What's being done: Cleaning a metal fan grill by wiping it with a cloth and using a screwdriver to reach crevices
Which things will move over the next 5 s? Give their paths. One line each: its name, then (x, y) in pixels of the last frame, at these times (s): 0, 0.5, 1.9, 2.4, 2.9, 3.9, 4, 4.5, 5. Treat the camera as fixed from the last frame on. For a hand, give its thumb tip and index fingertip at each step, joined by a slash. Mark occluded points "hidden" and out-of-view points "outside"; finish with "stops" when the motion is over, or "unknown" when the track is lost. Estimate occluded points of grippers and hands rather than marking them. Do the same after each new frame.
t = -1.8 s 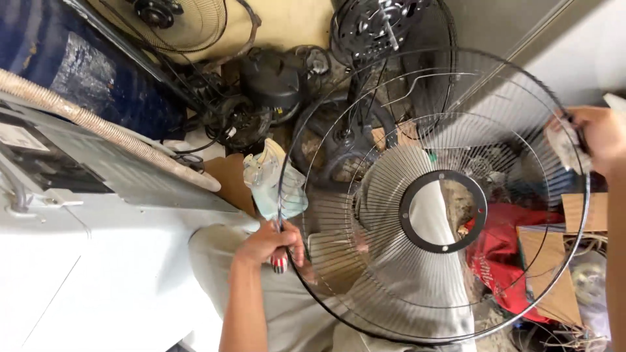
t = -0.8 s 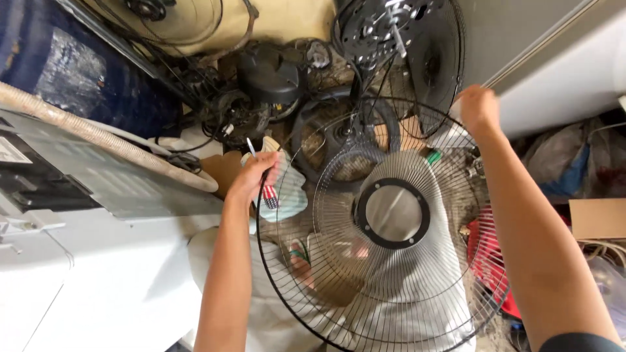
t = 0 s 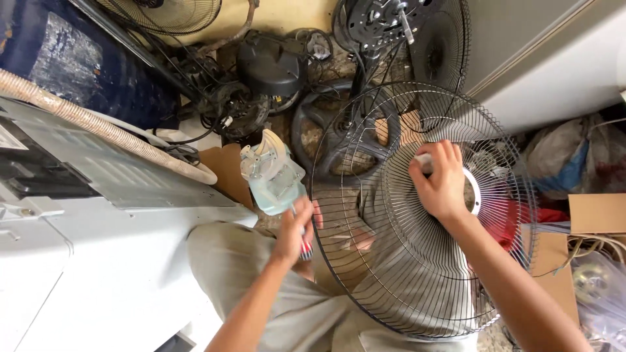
black wire fan grill: (426, 203) (413, 205) (419, 196) (415, 199) stops
small white cloth: (424, 162) (390, 161) (363, 155) (385, 158) (366, 158) (366, 153) (365, 161) (376, 168) (378, 168)
screwdriver with flag-pattern handle: (303, 244) (308, 195) stops
left hand: (306, 204)/(318, 213) (314, 152)/(315, 153) (329, 155)/(313, 166) stops
right hand: (416, 161)/(420, 157) (385, 168)/(387, 155) (379, 159)/(362, 160) (405, 162)/(380, 162) (383, 159)/(369, 166) (376, 159)/(363, 166) (375, 162)/(365, 165) (376, 170)/(370, 169) (377, 170)/(368, 168)

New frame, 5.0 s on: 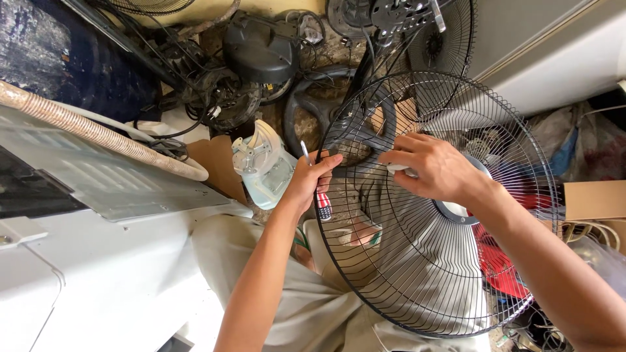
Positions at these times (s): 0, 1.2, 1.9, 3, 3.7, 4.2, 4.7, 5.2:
black wire fan grill: (439, 202) (438, 202) (436, 203) (441, 201) (425, 202) stops
small white cloth: (400, 169) (369, 159) hidden (389, 173) (381, 159) (387, 163) (386, 170) hidden
left hand: (342, 155)/(326, 164) (341, 155)/(323, 165) (341, 155)/(323, 165) (343, 153)/(324, 164) (350, 164)/(335, 175) (354, 172)/(342, 178) stops
right hand: (398, 171)/(389, 169) (371, 165)/(369, 164) (380, 165)/(377, 163) (385, 156)/(364, 146) (383, 161)/(364, 158) (381, 163)/(369, 161) (384, 168)/(383, 172) (386, 177)/(391, 181)

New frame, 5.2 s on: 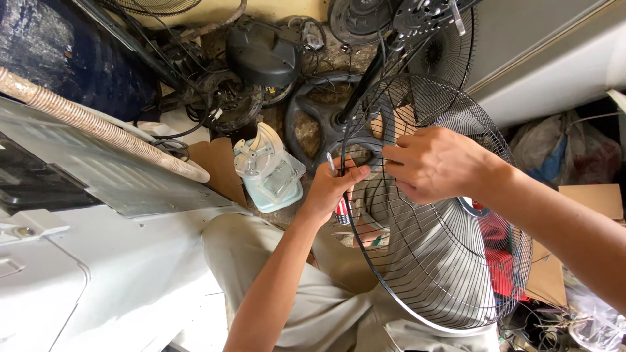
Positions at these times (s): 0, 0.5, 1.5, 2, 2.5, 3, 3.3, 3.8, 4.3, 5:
black wire fan grill: (440, 202) (441, 203) (441, 201) (443, 200) (442, 200) (445, 201) (447, 198) (448, 196) (454, 197) (455, 196)
small white cloth: hidden hidden hidden hidden (422, 157) (404, 155) (403, 149) (402, 140) (415, 176) (401, 174)
left hand: (367, 167)/(356, 177) (368, 167)/(356, 176) (362, 164)/(352, 171) (363, 162)/(352, 170) (362, 164)/(351, 172) (356, 160)/(343, 168) (352, 158)/(339, 167) (356, 158)/(343, 166) (359, 160)/(346, 165) (351, 158)/(341, 163)
right hand: (405, 173)/(410, 177) (404, 171)/(402, 172) (417, 167)/(417, 171) (421, 160)/(405, 157) (419, 162)/(405, 159) (410, 165)/(401, 168) (411, 163)/(411, 162) (397, 138)/(394, 128) (407, 169)/(396, 157) (397, 165)/(383, 149)

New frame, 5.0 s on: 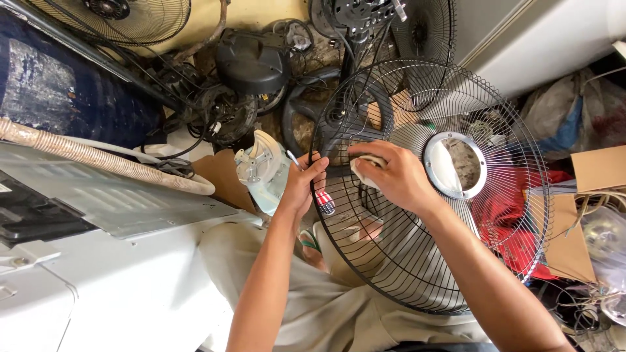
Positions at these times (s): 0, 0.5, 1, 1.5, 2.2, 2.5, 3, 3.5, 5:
small white cloth: (366, 169) (366, 172) (358, 151) (360, 149) (357, 160) (355, 158) (354, 160) (359, 156) (366, 154)
right hand: (360, 161)/(347, 147) (361, 162)/(350, 155) (355, 142)/(348, 140) (358, 143)/(353, 139) (358, 154)/(353, 153) (355, 153)/(352, 152) (356, 155)/(354, 155) (356, 151)/(356, 149) (364, 143)/(366, 142)

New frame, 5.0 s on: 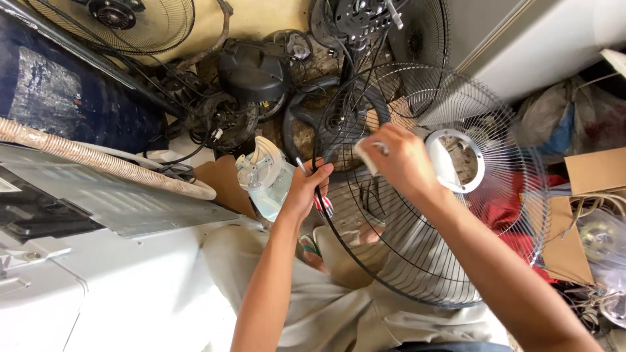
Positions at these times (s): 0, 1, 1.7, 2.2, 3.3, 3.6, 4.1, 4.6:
black wire fan grill: (433, 181) (434, 179) (441, 176) (436, 176) (439, 167) stops
small white cloth: (367, 155) (386, 179) (382, 205) (385, 188) (401, 194) (378, 203) (436, 232) (374, 191)
screwdriver with flag-pattern handle: (322, 200) (321, 200) (327, 200) (340, 236) (343, 231) (342, 235) (340, 220) (339, 229)
left hand: (333, 165)/(321, 174) (334, 164)/(324, 174) (322, 155)/(323, 178) (339, 200)/(345, 225) (349, 196)/(347, 206) (346, 196)/(342, 206) (332, 179)/(339, 194) (334, 182)/(339, 197)
right hand: (365, 145)/(367, 144) (395, 201)/(388, 184) (382, 217)/(382, 210) (381, 196)/(387, 190) (402, 210)/(393, 195) (385, 237)/(370, 218) (454, 248)/(455, 239) (388, 212)/(378, 208)

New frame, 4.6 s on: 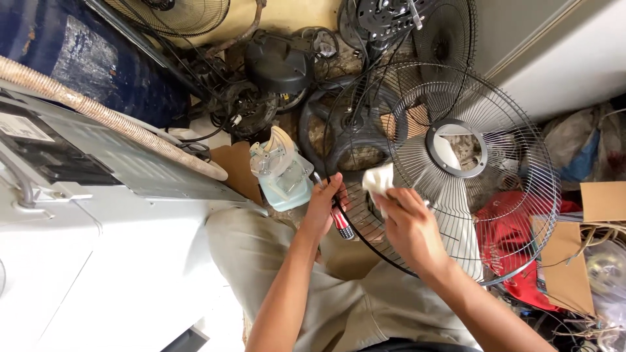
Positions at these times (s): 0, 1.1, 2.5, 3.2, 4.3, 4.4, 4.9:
black wire fan grill: (445, 169) (442, 171) (442, 172) (449, 167) (428, 182) (423, 187) (424, 188)
small white cloth: (378, 183) (384, 184) (402, 175) (395, 185) (417, 197) (405, 205) (369, 240)
screwdriver with flag-pattern handle: (340, 219) (337, 227) (341, 226) (345, 250) (343, 215) (337, 209) (319, 222)
left hand: (341, 173)/(344, 188) (355, 204)/(348, 199) (361, 191)/(359, 197) (374, 215)/(373, 218) (335, 178)/(345, 170) (328, 173)/(337, 165) (304, 173)/(301, 199)
right hand: (389, 205)/(380, 200) (399, 197)/(394, 193) (406, 186)/(404, 178) (400, 195)/(400, 193) (418, 203)/(421, 205) (411, 214)/(412, 216) (370, 260)/(364, 247)

